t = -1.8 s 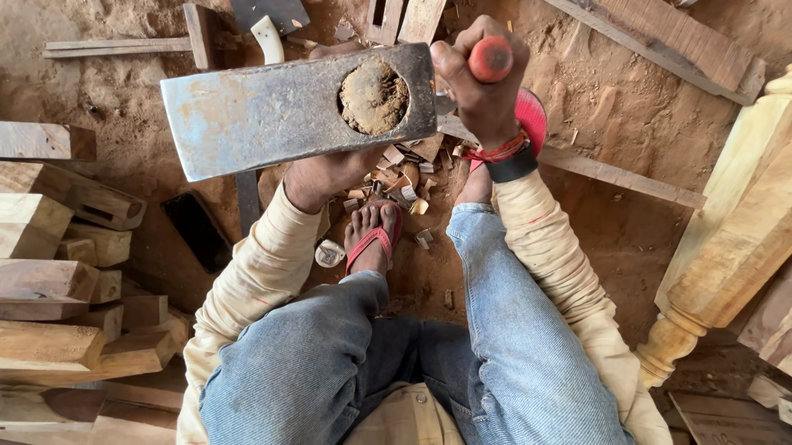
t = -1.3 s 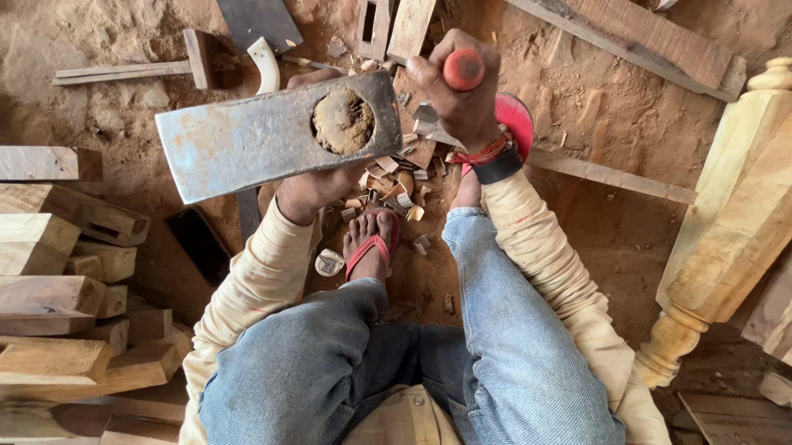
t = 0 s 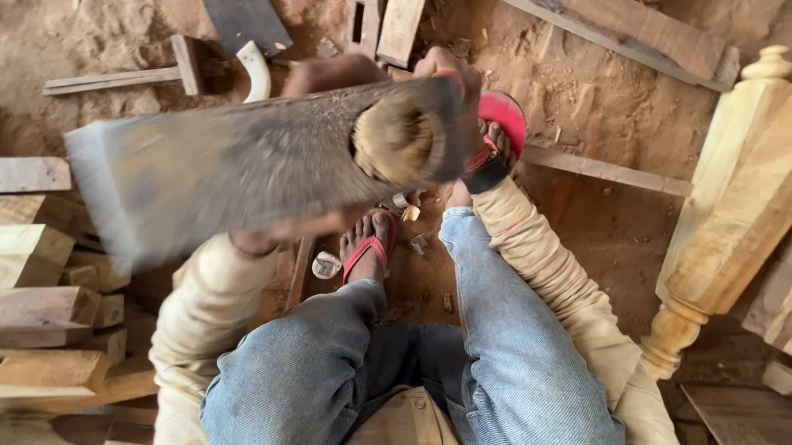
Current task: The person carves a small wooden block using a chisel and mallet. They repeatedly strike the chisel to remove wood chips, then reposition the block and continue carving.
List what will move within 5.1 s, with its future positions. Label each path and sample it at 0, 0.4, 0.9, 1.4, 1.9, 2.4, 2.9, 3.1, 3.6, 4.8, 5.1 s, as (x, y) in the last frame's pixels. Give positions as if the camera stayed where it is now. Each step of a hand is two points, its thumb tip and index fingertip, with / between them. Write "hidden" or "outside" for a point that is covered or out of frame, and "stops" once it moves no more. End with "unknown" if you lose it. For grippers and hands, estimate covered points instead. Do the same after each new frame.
steel adze with wooden handle: (278, 167) (374, 55) (378, 55) (394, 72) (397, 89) (400, 96) (399, 85) (388, 79) (395, 105) (291, 159) (290, 155)
orange-handled chisel: (452, 82) hidden hidden hidden hidden hidden hidden hidden hidden (680, 47) (570, 158)
left hand: (386, 171)/(382, 122) (401, 102)/(403, 66) (406, 110)/(410, 67) (402, 115)/(404, 87) (394, 131)/(410, 99) (397, 129)/(403, 110) (394, 123)/(404, 102) (409, 138)/(412, 109) (413, 138)/(413, 116) (393, 144)/(360, 103) (394, 125)/(356, 85)
right hand: (419, 90)/(430, 90) (406, 99)/(403, 70) (410, 94)/(408, 72) (413, 107)/(407, 93) (410, 111)/(404, 100) (415, 104)/(407, 87) (408, 112)/(402, 104) (417, 113)/(412, 98) (413, 109)/(410, 91) (644, 31)/(651, 40) (560, 169)/(567, 143)

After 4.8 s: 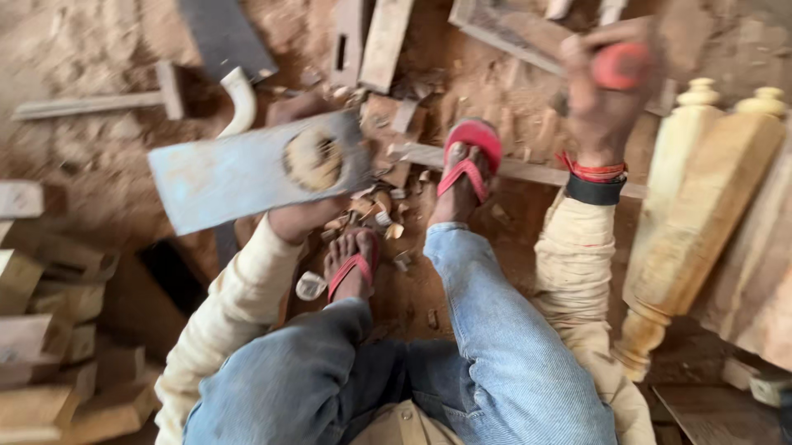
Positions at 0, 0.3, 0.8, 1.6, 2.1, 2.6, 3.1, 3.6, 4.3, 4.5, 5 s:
steel adze with wooden handle: (262, 169) (261, 165) (270, 164) (269, 165) (255, 164) (276, 169) (288, 172) (304, 179) (352, 156) (344, 195) (341, 166)
orange-handled chisel: (616, 68) (532, 174) hidden hidden (582, 94) (467, 117) (452, 130) (442, 130) (453, 137) (456, 138) (462, 141)
wooden plank with tenon: (520, 171) (520, 171) (508, 138) (451, 150) (521, 164) stops
left hand: (365, 154)/(331, 114) (365, 136)/(328, 96) (366, 141)/(345, 113) (374, 141)/(344, 113) (356, 130)/(339, 102) (368, 147)/(340, 114) (387, 155)/(347, 113) (399, 180)/(358, 119) (380, 164)/(379, 139) (384, 203)/(388, 177) (385, 194)/(383, 154)
right hand: (585, 55)/(591, 62) (524, 185)/(528, 161) (507, 167)/(515, 118) (512, 170)/(506, 157) (546, 98)/(554, 86) (432, 118)/(455, 98) (414, 129)/(432, 128) (403, 127)/(418, 131) (388, 147)/(397, 131) (392, 167)/(401, 146) (413, 146)/(426, 125)

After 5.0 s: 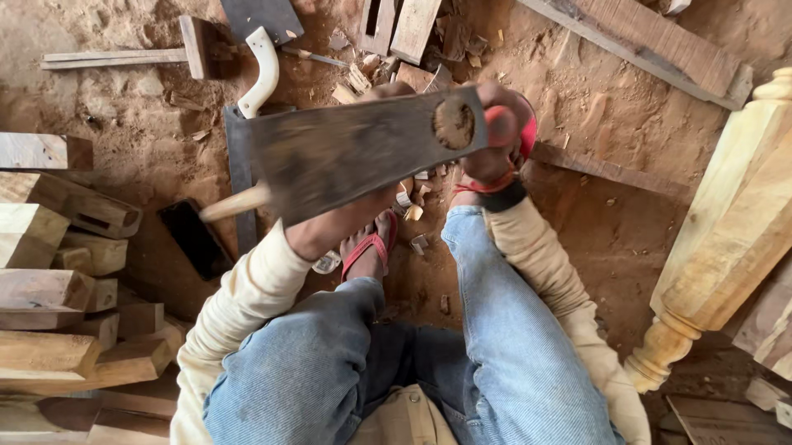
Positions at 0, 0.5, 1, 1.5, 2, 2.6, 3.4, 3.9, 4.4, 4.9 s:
steel adze with wooden handle: (361, 151) (345, 208) (388, 151) (398, 145) (293, 138) (280, 112) (255, 145) (330, 86) (343, 69) (254, 135)
orange-handled chisel: (497, 126) hidden hidden hidden (494, 68) (508, 75) (453, 86) (468, 85) (486, 83) (508, 82)
left hand: (407, 184)/(408, 141) (441, 212)/(443, 135) (394, 158)/(415, 139) (382, 169)/(396, 145) (393, 149)/(367, 83) (380, 135)/(364, 87) (388, 156)/(369, 108) (394, 142)/(382, 117) (399, 136)/(379, 89) (380, 111)/(347, 62)
right hand: (443, 127)/(459, 105) (417, 162)/(433, 126) (410, 144)/(426, 103) (416, 152)/(430, 108) (459, 95)/(484, 47) (469, 57)/(489, 67) (426, 79)/(437, 68) (419, 95)/(428, 70) (426, 89)/(440, 77) (468, 72)/(478, 73)

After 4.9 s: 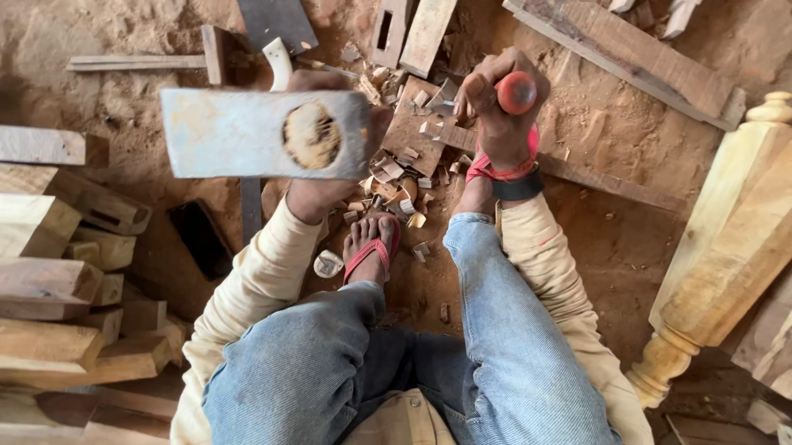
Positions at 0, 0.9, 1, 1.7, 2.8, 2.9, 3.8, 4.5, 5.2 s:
steel adze with wooden handle: (266, 133) (229, 125) (230, 126) (228, 125) (233, 126) (231, 127) (235, 126) (284, 122) (311, 87)
orange-handled chisel: (510, 94) (511, 90) (513, 88) (511, 88) (480, 82) (480, 83) (476, 72) (466, 102) hidden
left hand: (387, 116)/(358, 69) (350, 107)/(341, 101) (357, 99)/(338, 98) (348, 100)/(335, 102) (357, 103)/(336, 101) (355, 98)/(340, 96) (358, 115)/(344, 93) (388, 144)/(360, 76) (401, 135)/(397, 130)
right hand: (472, 83)/(481, 86) (477, 67)/(489, 79) (481, 65)/(493, 81) (477, 63)/(489, 80) (439, 67)/(460, 78) (440, 64)/(460, 75) (435, 62)/(454, 72) (422, 97)/(442, 97) (421, 114)/(421, 90)

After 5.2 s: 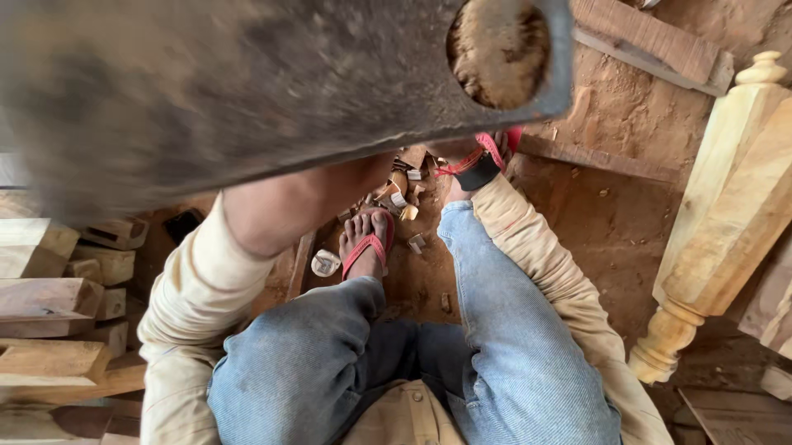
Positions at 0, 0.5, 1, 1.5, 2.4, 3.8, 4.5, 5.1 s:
steel adze with wooden handle: (285, 87) (316, 94) (345, 75) (287, 79) (205, 106) (271, 81) (326, 29) (317, 53)
orange-handled chisel: hidden hidden hidden (434, 99) (522, 51) stops
wooden plank with tenon: (551, 150) (551, 150) (551, 150) (551, 150) (551, 150) (519, 157) (519, 166) (521, 170)
left hand: (380, 127)/(376, 122) (393, 125)/(394, 98) (388, 115)/(391, 93) (392, 106)/(373, 75) (315, 81)/(290, 66) (376, 111)/(378, 96) (393, 65)/(407, 68) (391, 95)/(416, 83)
right hand: (404, 106)/(402, 82) (401, 103)/(395, 71) (408, 102)/(397, 86) (405, 107)/(412, 99) (582, 28)/(611, 32) (530, 173)/(546, 147) (540, 157)/(540, 118) (527, 163)/(537, 132)

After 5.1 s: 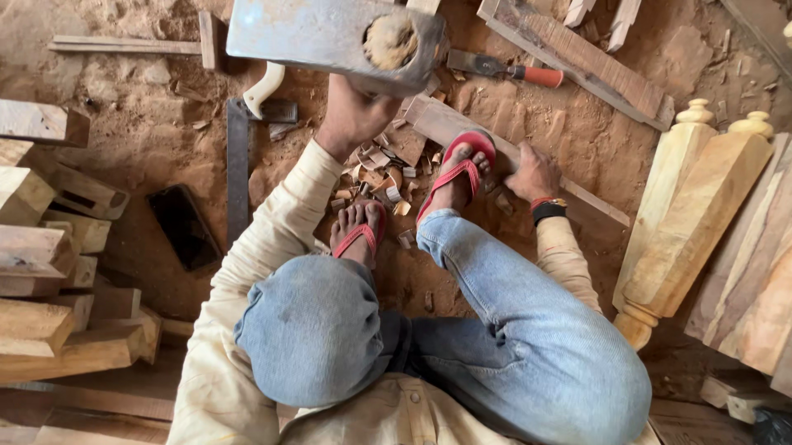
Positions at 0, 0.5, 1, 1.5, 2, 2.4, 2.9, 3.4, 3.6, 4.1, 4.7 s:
steel adze with wooden handle: (337, 40) (341, 68) (336, 54) (400, 90) (424, 88) (420, 92) (420, 88) (418, 88) (418, 81) (423, 79) (408, 63)
left hand: (399, 87)/(422, 79) (394, 126)/(386, 92) (398, 114)/(385, 95) (383, 136)/(392, 143) (410, 130)/(409, 147) (393, 149)/(395, 162) (390, 148)/(394, 161) (390, 146)/(392, 148) (393, 138)/(398, 141) (399, 133)/(403, 139) (379, 126)/(386, 135)
right hand: (506, 171)/(515, 144) (512, 178)/(515, 157) (506, 184)/(513, 165) (495, 189)/(511, 164) (493, 183)/(510, 164) (496, 190)/(510, 164) (495, 191)/(513, 168) (496, 192)/(512, 166) (496, 190)/(511, 165) (496, 188)/(509, 163) (496, 196)/(510, 170)

